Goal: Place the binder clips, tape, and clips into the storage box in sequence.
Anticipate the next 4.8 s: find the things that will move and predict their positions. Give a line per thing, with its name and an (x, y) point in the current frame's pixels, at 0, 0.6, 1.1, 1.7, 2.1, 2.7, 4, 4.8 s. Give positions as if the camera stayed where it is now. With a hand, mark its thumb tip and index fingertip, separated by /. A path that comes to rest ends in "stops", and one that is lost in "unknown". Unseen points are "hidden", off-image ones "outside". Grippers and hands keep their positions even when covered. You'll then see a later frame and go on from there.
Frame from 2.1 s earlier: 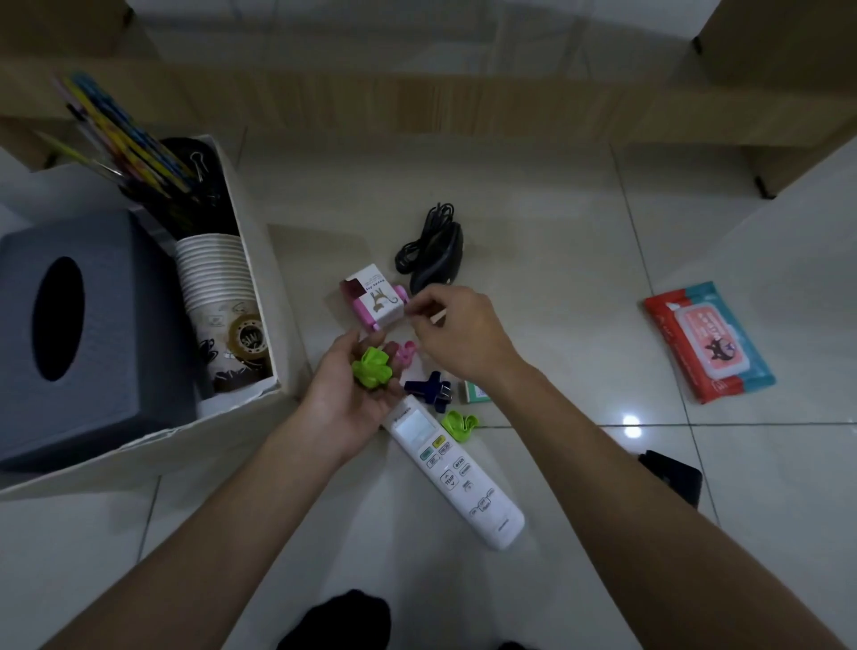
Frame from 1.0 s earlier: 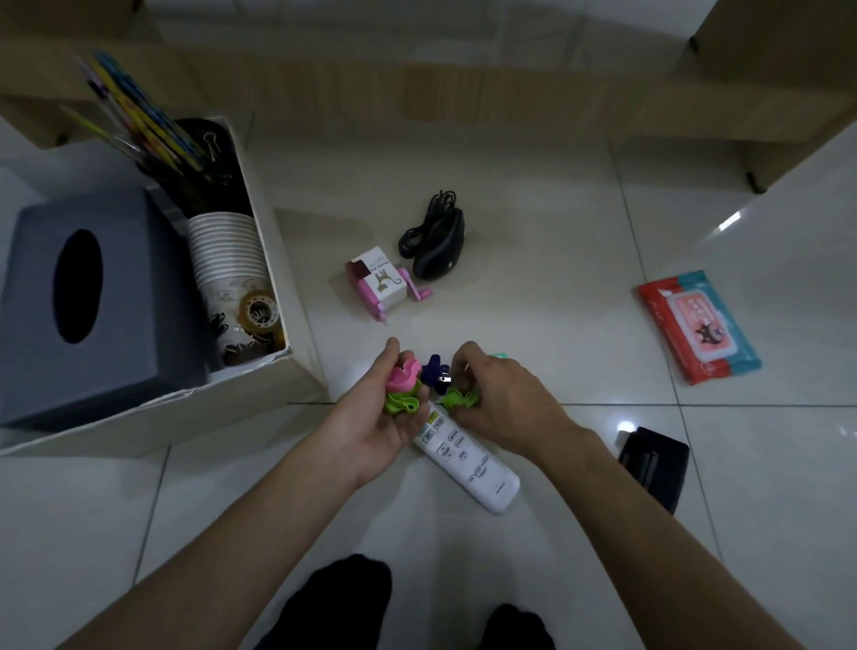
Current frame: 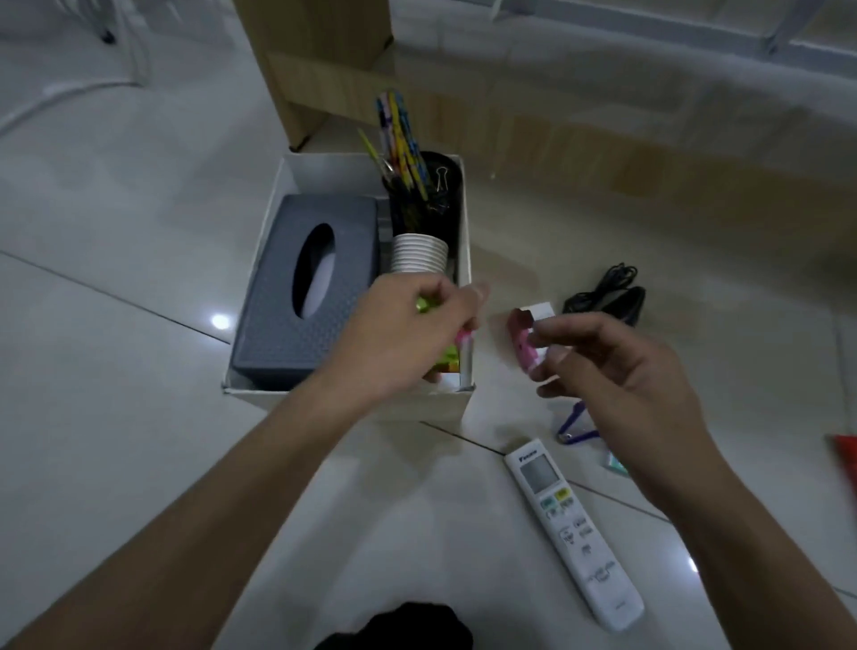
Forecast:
green plastic clip: (426, 306) (448, 361) stops
pink plastic clip: (465, 331) (454, 383) stops
green plastic clip: (447, 357) (434, 384) stops
dark blue staple remover: (577, 425) (577, 425) (577, 425) (561, 411) (599, 420) (467, 299) (392, 381) (392, 381)
small green staple box: (617, 464) (617, 464) (617, 464) (639, 466) (623, 444) (525, 346) (421, 357) (421, 357)
left hand: (483, 281)/(477, 323) (450, 305)/(456, 332) (571, 461)/(589, 450) (565, 423)/(588, 415) (614, 429)/(646, 414) (404, 365)/(430, 361) (343, 378)/(365, 393) (549, 473)/(571, 453)
right hand: (552, 351)/(535, 332) (549, 372)/(531, 358) (656, 444)/(647, 411) (638, 456)/(637, 416) (625, 436)/(610, 406) (491, 311)/(478, 309) (430, 334)/(424, 324) (556, 493)/(567, 465)

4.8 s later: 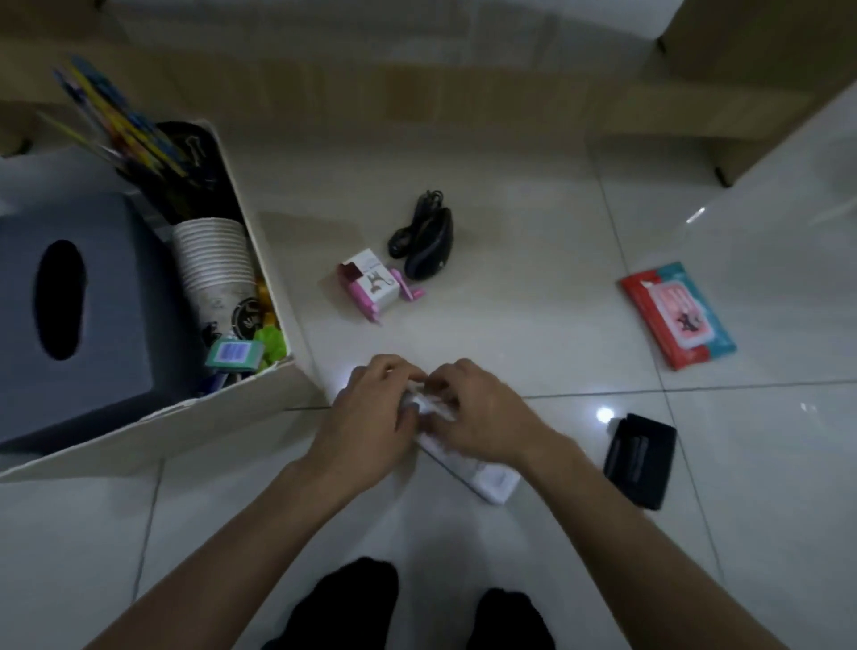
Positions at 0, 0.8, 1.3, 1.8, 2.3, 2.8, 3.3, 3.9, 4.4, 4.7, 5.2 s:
white remote control: (459, 449) (408, 311) (189, 295) (166, 313) (183, 326) stops
pink and white pencil sharpener: (371, 283) (371, 283) (371, 283) (371, 283) (371, 283) (354, 256) (188, 219) (245, 271) (233, 267) stops
black wired mouse: (430, 243) (430, 243) (430, 243) (430, 243) (430, 243) (430, 243) (430, 243) (430, 243) (426, 237) (430, 222) (187, 232)
left hand: (410, 403)/(424, 376) (326, 318)/(343, 291) (124, 372)/(149, 367) (142, 371)/(165, 360) (384, 339)/(411, 305) (329, 322)/(358, 273) (177, 205)/(187, 205) (201, 234)/(191, 220) (413, 262)/(403, 229) (443, 238)/(409, 215) (167, 182)/(106, 153)
right hand: (422, 416)/(428, 389) (378, 281)/(397, 272) (169, 294)/(184, 245) (165, 288)/(167, 255) (401, 306)/(402, 272) (357, 260)/(350, 283) (201, 203)/(182, 226) (300, 241)/(277, 231) (441, 254)/(435, 237) (481, 288)/(475, 267) (283, 245)/(256, 228)

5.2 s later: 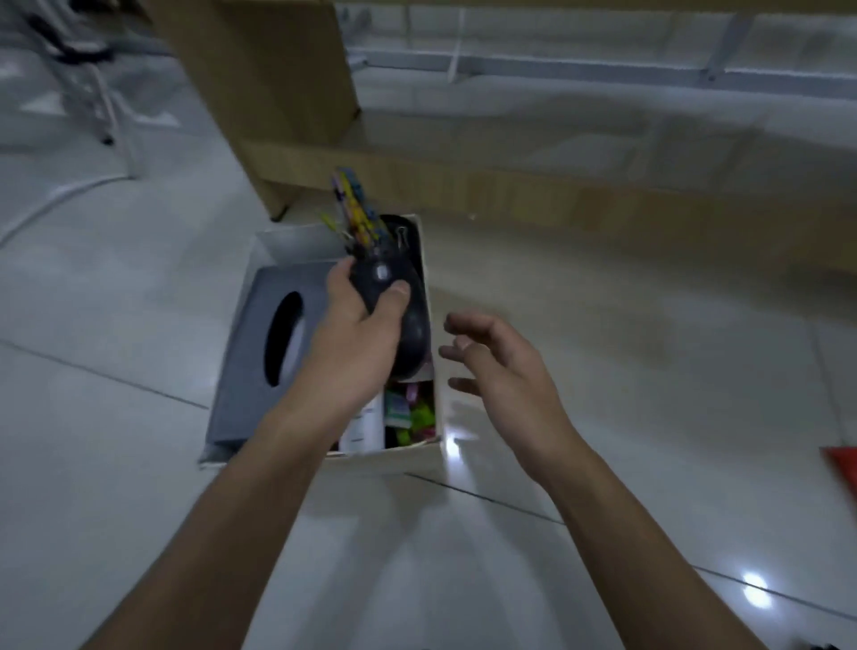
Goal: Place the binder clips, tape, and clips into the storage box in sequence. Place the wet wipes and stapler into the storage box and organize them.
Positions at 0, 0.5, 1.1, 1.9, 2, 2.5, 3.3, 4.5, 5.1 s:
black wired mouse: (392, 311) (377, 375) (374, 391) (368, 390) stops
black hole punch: outside outside outside outside outside (547, 380) (361, 290) hidden (361, 303)
red and teal wet wipes pack: (844, 472) (844, 472) (844, 472) (844, 472) (844, 472) (844, 472) (844, 472) (844, 472) (746, 478)
left hand: (394, 274)/(358, 244) (357, 346)/(351, 328) (361, 348)/(356, 328) outside outside (467, 380)/(489, 361) (375, 403)/(388, 386) (763, 557)/(785, 561) (687, 446)/(698, 437)
right hand: (462, 337)/(446, 319) (449, 353)/(428, 333) (450, 381)/(431, 367) outside outside (544, 374)/(545, 378) (354, 279)/(383, 295) (851, 527)/outside (682, 478)/(729, 467)

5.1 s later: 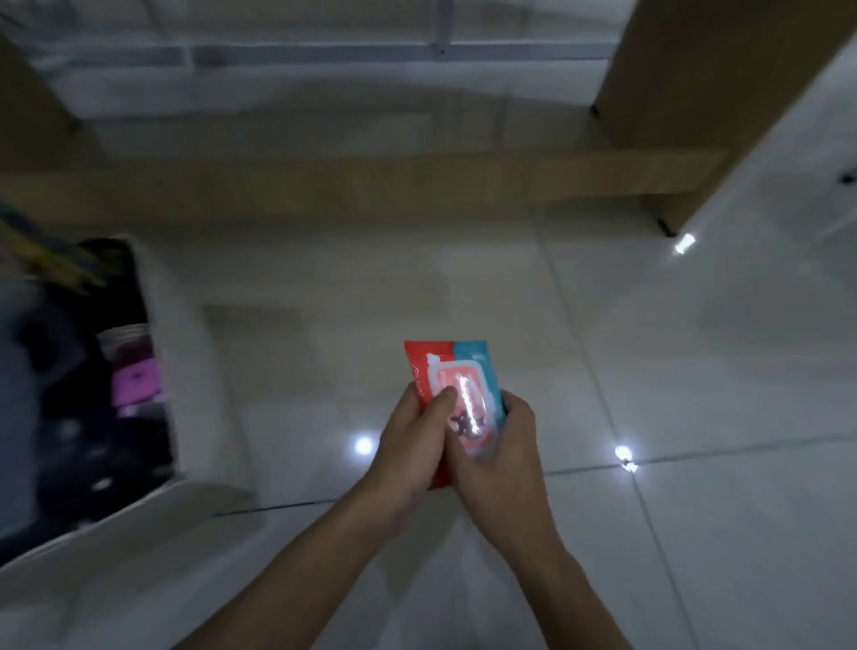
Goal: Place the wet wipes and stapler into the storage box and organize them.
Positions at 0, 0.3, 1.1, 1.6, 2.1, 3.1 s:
red and teal wet wipes pack: (455, 402) (224, 375) outside outside stops
white cardboard storage box: (100, 409) (100, 409) (100, 409) (105, 402) (258, 378) (507, 334)
left hand: (445, 386)/(456, 375) (137, 356)/(143, 333) outside outside (137, 454)/(107, 413) (474, 423)/(406, 353)
right hand: (435, 418)/(482, 391) (235, 371)/(220, 362) (53, 506)/(41, 465) (171, 397)/(149, 345) (344, 424)/(341, 347) (534, 437)/(572, 404)

